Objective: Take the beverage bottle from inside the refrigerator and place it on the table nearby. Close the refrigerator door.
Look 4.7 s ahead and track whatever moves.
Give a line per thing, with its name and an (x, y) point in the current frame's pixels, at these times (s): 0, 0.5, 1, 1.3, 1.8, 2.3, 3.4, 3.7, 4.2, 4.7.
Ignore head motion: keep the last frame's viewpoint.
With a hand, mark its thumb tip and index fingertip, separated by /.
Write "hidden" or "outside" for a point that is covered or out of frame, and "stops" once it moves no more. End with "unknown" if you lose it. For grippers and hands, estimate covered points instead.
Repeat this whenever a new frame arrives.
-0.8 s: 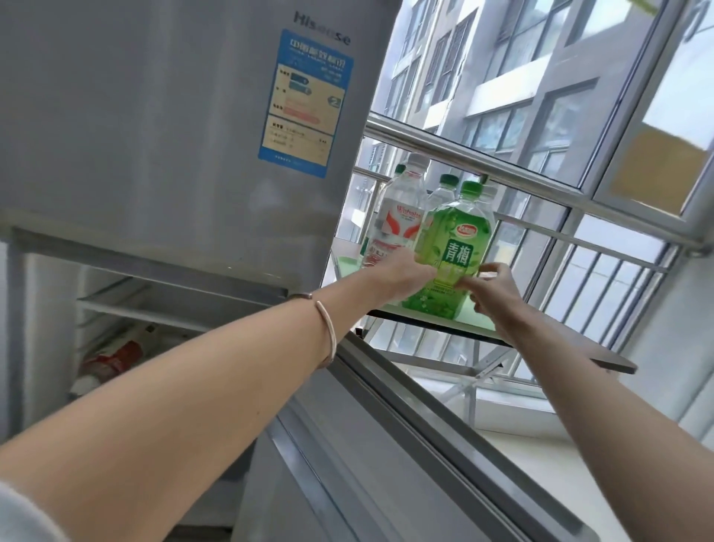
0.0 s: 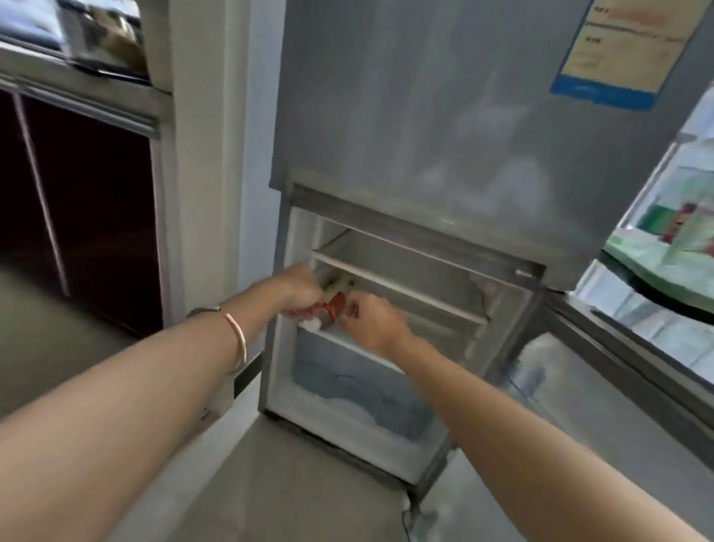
green grape tea bottle with white cap: (332, 306) (331, 301) (342, 300) (375, 343) outside outside outside outside outside outside
gray lower refrigerator door: (597, 441) (597, 441) (597, 441) (597, 441) (597, 441) (597, 441) (597, 441) (597, 441) (597, 441) (545, 519)
left hand: (322, 304)/(322, 314) (303, 314)/(302, 321) (317, 304)/(318, 306) (379, 355)/(380, 320) outside outside outside outside outside outside
right hand: (340, 318)/(347, 326) (313, 344)/(308, 312) (339, 299)/(348, 290) (373, 277)/(391, 267) outside outside outside outside outside outside

